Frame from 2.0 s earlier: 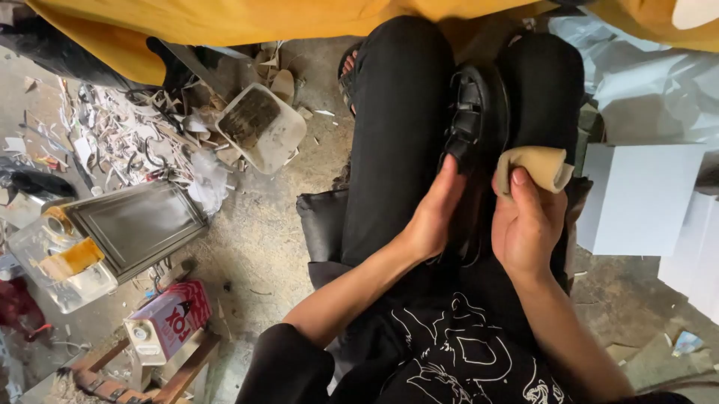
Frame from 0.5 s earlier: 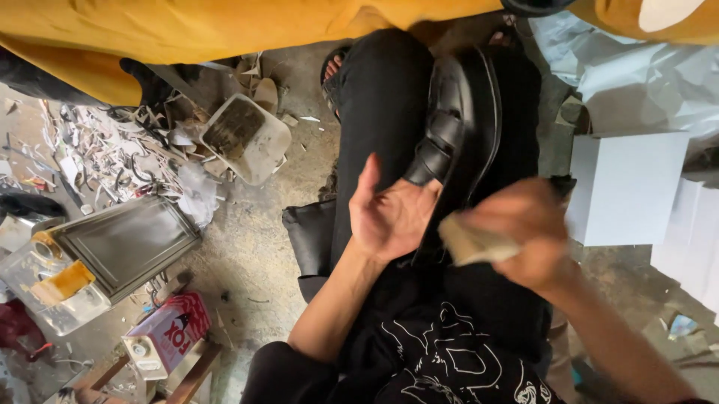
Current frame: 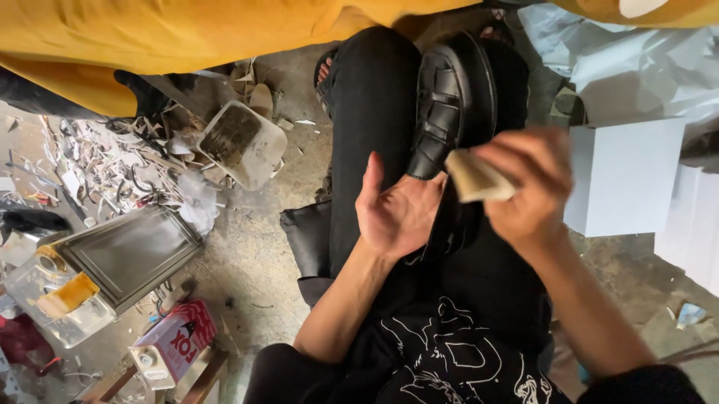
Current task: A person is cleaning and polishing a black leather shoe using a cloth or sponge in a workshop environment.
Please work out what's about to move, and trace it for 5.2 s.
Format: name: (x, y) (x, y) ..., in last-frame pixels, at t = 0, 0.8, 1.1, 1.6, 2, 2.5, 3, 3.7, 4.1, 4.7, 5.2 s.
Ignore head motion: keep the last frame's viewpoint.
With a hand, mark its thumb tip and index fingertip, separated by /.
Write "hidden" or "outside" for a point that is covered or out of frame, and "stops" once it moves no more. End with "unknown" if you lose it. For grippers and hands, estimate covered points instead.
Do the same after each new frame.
black leather shoe: (455, 135) (460, 141) (456, 151) (455, 147) (455, 155) (476, 192) (468, 200) (447, 233) (451, 233) (433, 230) (433, 237)
folded beige cleaning pad: (481, 178) (554, 125) (551, 160) (466, 218) (441, 272) (465, 245) (432, 290) (475, 280) (430, 316) (439, 298) (506, 245)
left hand: (373, 161)/(459, 145) (371, 149)/(453, 137) (371, 146)/(442, 135) (375, 146)/(447, 142) (363, 151)/(437, 144) (384, 189)/(462, 214) (378, 182)/(451, 175) (366, 208)/(442, 202) (371, 214)/(451, 218) (376, 227)/(437, 236) (414, 255)/(436, 231)
right hand: (478, 158)/(474, 153) (556, 107)/(572, 103) (507, 141)/(529, 140) (472, 202)/(467, 196) (460, 280)/(433, 250) (462, 237)/(470, 212) (446, 267)/(433, 271) (471, 286)/(469, 256) (439, 303)/(426, 295) (439, 284)/(431, 281) (491, 250)/(496, 220)

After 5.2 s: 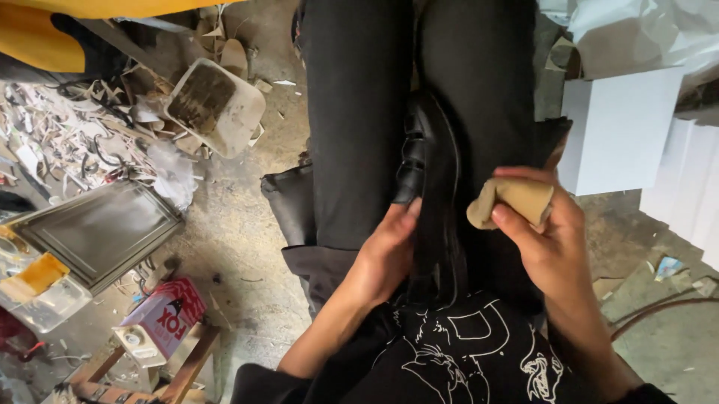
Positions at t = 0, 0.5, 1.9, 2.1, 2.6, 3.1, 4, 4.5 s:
black leather shoe: (431, 196) (454, 163) stops
folded beige cleaning pad: (511, 202) (482, 215) (441, 181) (436, 178) (451, 206) (451, 242) (457, 228) (459, 195)
left hand: (412, 217)/(434, 191) (460, 247)/(455, 201) (400, 193)/(378, 214) (390, 189)/(367, 203) (426, 194)/(415, 169) (456, 223)/(422, 179) (439, 226)/(428, 181) (413, 212)/(376, 157)
right hand: (494, 208)/(500, 175) (489, 221)/(475, 190) (475, 192)/(481, 191) (475, 191)/(491, 188) (469, 210)/(476, 177) (460, 247)/(441, 211) (467, 247)/(489, 190) (502, 202)/(509, 177)

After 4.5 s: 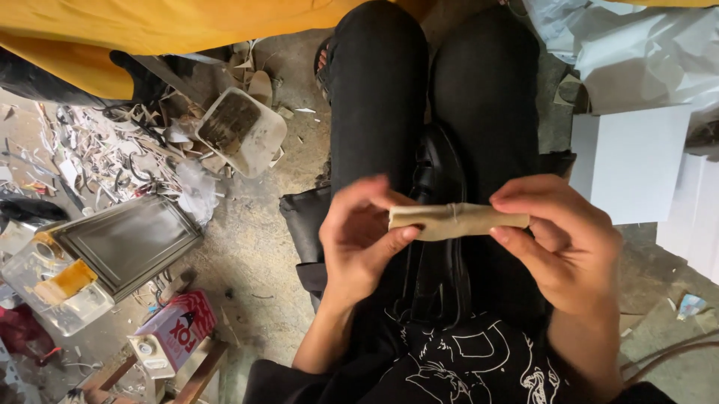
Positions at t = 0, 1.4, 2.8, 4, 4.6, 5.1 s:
black leather shoe: (440, 241) (440, 241) (440, 241) (440, 241) (434, 218) (435, 214)
folded beige cleaning pad: (456, 220) (450, 204) (442, 218) (499, 199) (518, 182) (429, 290)
left hand: (414, 234)/(382, 184) (415, 230)/(412, 206) (403, 214)/(379, 204) (399, 206)/(403, 209) (420, 234)/(449, 217) (386, 199)/(451, 194)
right hand: (497, 228)/(503, 205) (472, 225)/(480, 187) (480, 214)/(485, 177) (503, 201)/(505, 185) (505, 184)/(505, 171) (446, 289)/(423, 274)

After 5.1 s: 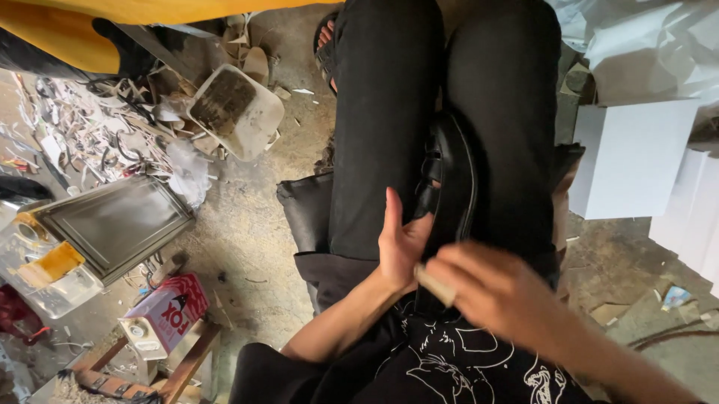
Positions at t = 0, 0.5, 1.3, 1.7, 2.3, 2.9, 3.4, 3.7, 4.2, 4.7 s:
black leather shoe: (449, 208) (446, 207) (437, 197) (446, 214) (452, 207) (448, 210) (447, 200) (449, 205) (473, 202) (468, 151)
folded beige cleaning pad: (436, 284) (448, 257) (462, 227) (482, 198) (489, 153) (480, 195) (483, 161) (487, 167) (579, 144) (536, 179)
left hand: (392, 188)/(459, 185) (384, 185)/(445, 166) (374, 180)/(465, 170) (387, 192)/(467, 176) (405, 201)/(474, 190) (399, 193)/(471, 180) (404, 192)/(476, 184) (408, 196)/(482, 197) (407, 216)/(479, 204) (482, 182)/(474, 159)
right hand: (453, 283)/(430, 268) (444, 254)/(435, 241) (437, 219)/(445, 209) (461, 186)/(474, 181) (469, 143)/(479, 135) (458, 182)/(465, 180) (462, 143)/(472, 148) (468, 145)/(477, 153) (564, 137)/(568, 127) (513, 177)/(513, 166)

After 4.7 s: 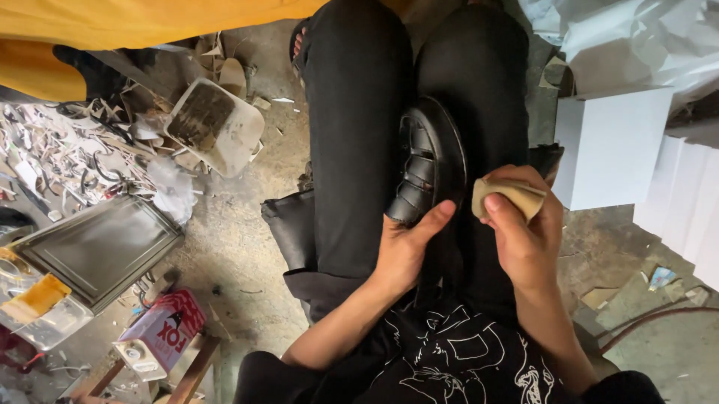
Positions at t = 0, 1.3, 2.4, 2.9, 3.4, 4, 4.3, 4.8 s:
black leather shoe: (434, 191) (433, 177) (436, 187) (462, 188) (444, 184) (444, 194) (430, 201) (434, 193)
folded beige cleaning pad: (509, 199) (480, 191) (530, 162) (540, 156) (503, 173) (495, 135) (559, 174) (446, 262)
left hand: (457, 204)/(449, 180) (446, 187)/(452, 182) (449, 209)/(448, 205) (482, 208)/(490, 181) (469, 202)/(474, 178) (456, 229)/(472, 195) (399, 200)/(437, 193) (400, 190)/(444, 203)
right hand: (487, 197)/(486, 185) (463, 168)/(474, 174) (510, 153)/(516, 141) (522, 142)/(531, 129) (479, 158)/(495, 150) (479, 116)/(492, 109) (537, 165)/(543, 155) (439, 259)/(442, 244)

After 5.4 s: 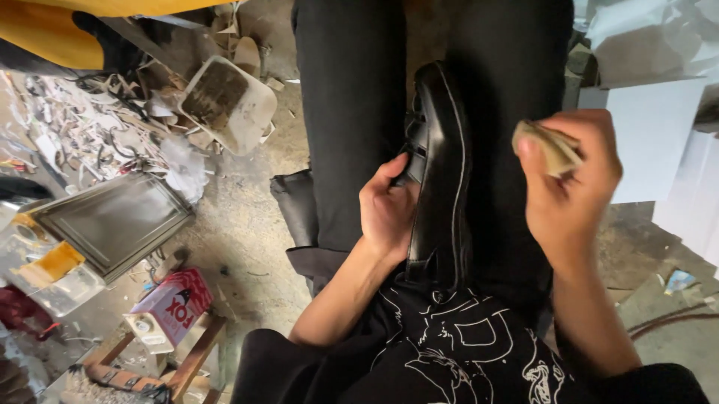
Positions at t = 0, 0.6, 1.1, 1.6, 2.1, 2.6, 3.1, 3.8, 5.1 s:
black leather shoe: (438, 174) (446, 174) (438, 204) (440, 201) (440, 207) (435, 210) (435, 210) (439, 214) (439, 229)
folded beige cleaning pad: (548, 148) (502, 207) (502, 219) (455, 245) (460, 282) (461, 272) (464, 277) (497, 268) (519, 251)
left hand: (401, 157)/(444, 159) (416, 160)/(455, 165) (448, 285)/(451, 232) (461, 284)/(455, 284) (457, 286)/(453, 297) (453, 289)/(450, 291) (457, 291)/(454, 295) (465, 292)/(460, 302) (439, 310)/(439, 298)
right hand: (524, 134)/(539, 127) (485, 202)/(482, 198) (481, 217)/(484, 204) (434, 238)/(439, 229) (462, 269)/(445, 265) (448, 271)/(441, 258) (442, 279)/(440, 263) (480, 258)/(489, 259) (496, 247)/(498, 241)

